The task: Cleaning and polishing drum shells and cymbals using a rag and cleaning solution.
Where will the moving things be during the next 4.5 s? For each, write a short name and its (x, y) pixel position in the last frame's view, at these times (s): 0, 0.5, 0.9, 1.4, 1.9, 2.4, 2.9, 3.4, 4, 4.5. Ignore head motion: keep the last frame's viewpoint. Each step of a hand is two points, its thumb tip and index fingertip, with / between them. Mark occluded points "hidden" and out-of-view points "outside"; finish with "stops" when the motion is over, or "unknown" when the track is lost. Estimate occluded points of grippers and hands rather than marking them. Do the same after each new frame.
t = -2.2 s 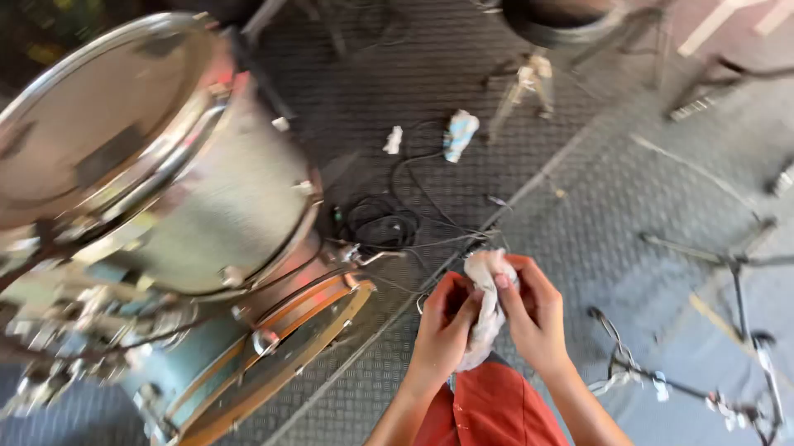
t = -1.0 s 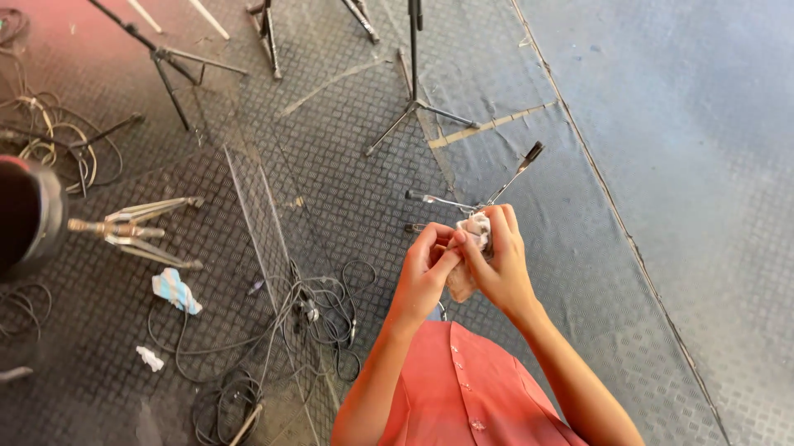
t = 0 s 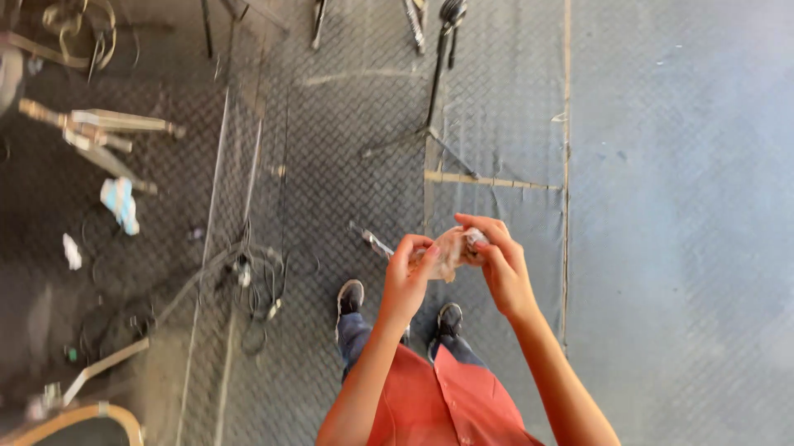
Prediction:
white rag: (453, 250) (427, 288) (437, 284) (425, 272) (431, 279) (401, 293) (287, 279) (94, 249) outside outside
chrome snare drum stand: (407, 263) (407, 263) (407, 263) (418, 273) (419, 279) (389, 291) (283, 276) (112, 259) outside outside
left hand: (439, 248)/(437, 246) (406, 291)/(403, 289) (409, 296)/(411, 299) (420, 271)/(404, 269) (424, 278)/(423, 285) (396, 293)/(391, 303) (270, 282)/(278, 292) (58, 253)/(81, 271) outside outside
right hand: (473, 249)/(451, 217) (419, 289)/(422, 276) (412, 266)/(422, 269) (399, 263)/(402, 260) (403, 278)/(408, 268) (366, 296)/(372, 289) (239, 289)/(260, 274) (34, 263)/(79, 251) outside outside

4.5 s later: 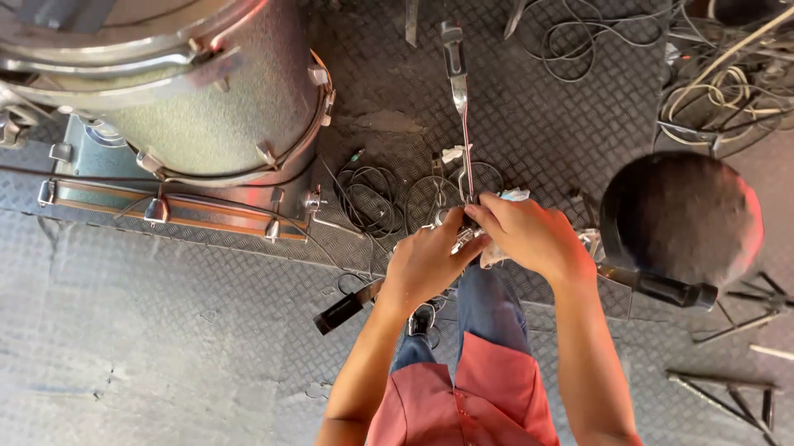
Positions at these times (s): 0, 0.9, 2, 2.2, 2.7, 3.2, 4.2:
white rag: (494, 254) outside outside outside outside (479, 108) (465, 148)
chrome snare drum stand: (468, 232) (455, 85) (410, 76) stops
left hand: (485, 242)/(461, 229) outside outside outside outside (451, 114)/(453, 115) (459, 154)/(458, 142)
right hand: (474, 211)/(486, 228) outside outside outside outside (484, 95)/(482, 97) (460, 148)/(462, 142)

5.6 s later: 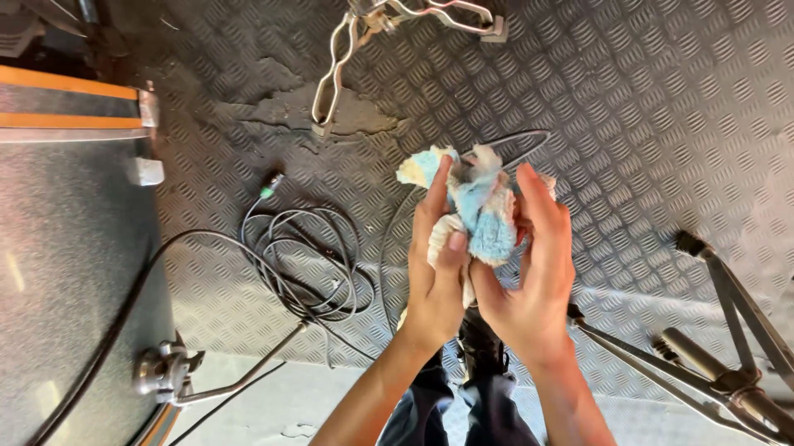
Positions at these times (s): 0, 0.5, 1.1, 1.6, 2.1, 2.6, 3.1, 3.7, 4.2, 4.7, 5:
white rag: (457, 266) outside outside outside outside outside outside outside outside outside outside
crumpled white paper scrap: (443, 238) (414, 440) outside outside hidden outside outside outside outside outside outside
blue and white striped cloth: (481, 204) (493, 334) outside outside outside outside outside outside outside outside outside
left hand: (465, 228)/(449, 157) (439, 398)/(479, 355) outside outside outside outside outside outside outside outside outside
right hand: (483, 241)/(530, 168) outside/(507, 307) unknown

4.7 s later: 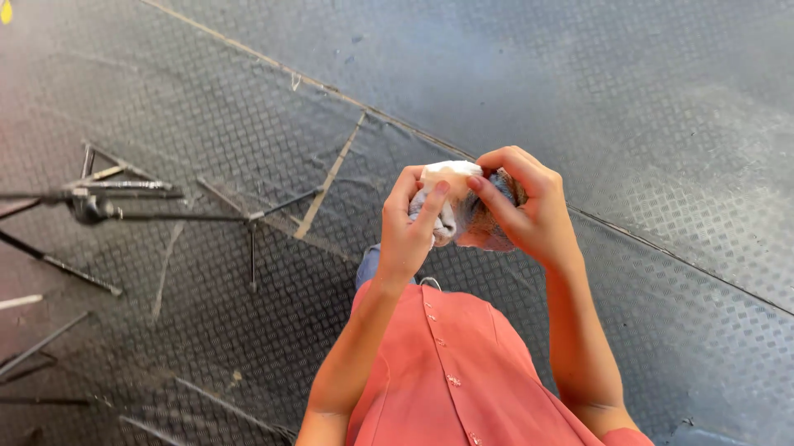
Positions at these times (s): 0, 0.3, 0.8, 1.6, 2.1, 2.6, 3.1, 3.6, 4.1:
white rag: (435, 218) (393, 22) outside outside outside outside outside outside outside
crumpled white paper scrap: (450, 175) (415, 21) outside outside outside outside outside outside outside
blue and white striped cloth: (491, 212) (440, 5) outside outside outside outside outside outside outside
left hand: (444, 183)/(444, 188) outside outside outside outside outside outside outside outside
right hand: (474, 178)/(478, 181) outside outside outside outside outside outside outside outside

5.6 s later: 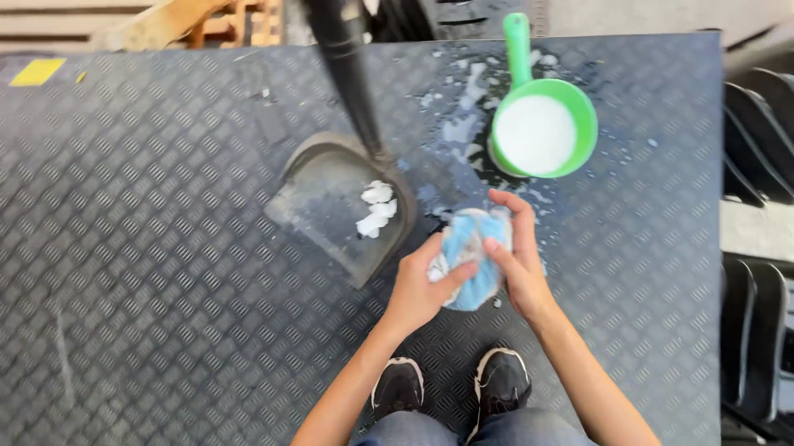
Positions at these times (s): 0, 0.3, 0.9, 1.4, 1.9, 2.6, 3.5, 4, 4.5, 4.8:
white rag: (437, 269) (469, 265) (484, 252) (478, 248) (466, 253) (482, 259) (507, 251) (524, 252) (533, 225) (528, 233)
blue and white striped cloth: (474, 255) (507, 250) (573, 226) (573, 119) (518, 160) (531, 236) (539, 212) (557, 209) (555, 202) (560, 200)
green plastic dipper: (542, 129) (542, 129) (542, 129) (542, 129) (542, 129) (532, 212) stops
left hand: (482, 274)/(466, 251) (496, 258)/(483, 253) (505, 235)/(497, 240) (493, 231)/(491, 235) (479, 240)/(478, 242) (498, 245)/(496, 248) (534, 237)/(509, 227) (545, 241)/(521, 215) (573, 223)/(534, 197) (542, 214)/(542, 211)
right hand: (486, 235)/(495, 189) (517, 248)/(513, 225) (595, 195)/(585, 191) (569, 129)/(598, 101) (512, 186)/(526, 167) (532, 240)/(525, 208) (540, 205)/(565, 169) (547, 197)/(558, 172) (568, 193)/(564, 180) (538, 219)/(569, 166)

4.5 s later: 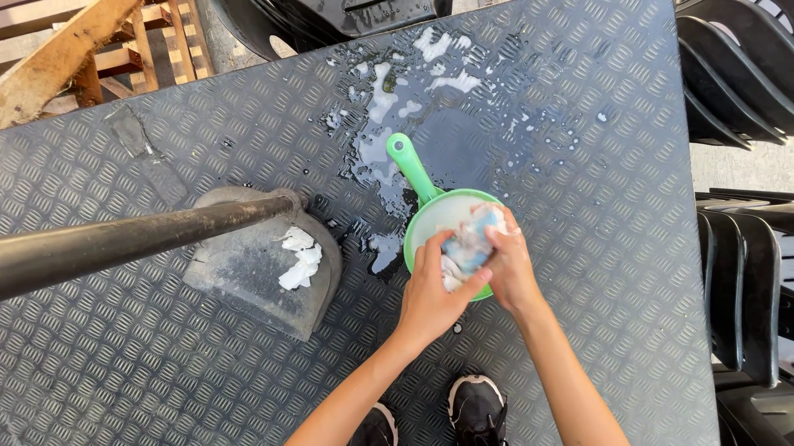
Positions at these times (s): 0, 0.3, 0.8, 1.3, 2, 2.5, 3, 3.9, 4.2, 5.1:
white rag: (450, 276) (450, 283) (450, 294) (459, 297) (449, 254) (462, 264) (459, 262) (455, 266) (445, 273) (436, 273)
blue and white striped cloth: (475, 240) (479, 240) (493, 235) (478, 245) (483, 233) (499, 242) (490, 242) (483, 234) (483, 254) (464, 244)
left hand: (491, 275)/(453, 234) (461, 258)/(463, 252) (465, 277)/(446, 270) (477, 251)/(473, 253) (476, 255)/(456, 234) (476, 266)/(473, 249) (477, 261)/(466, 255) (465, 266)/(464, 265) (465, 270)/(463, 261) (441, 261)/(447, 258)
right hand: (488, 227)/(486, 207) (453, 272)/(482, 196) (471, 221)/(481, 207) (513, 220)/(470, 219) (464, 237)/(463, 215) (476, 220)/(484, 240) (477, 245)/(491, 205) (460, 214)/(479, 207) (492, 249)/(496, 196) (519, 219)/(478, 205)

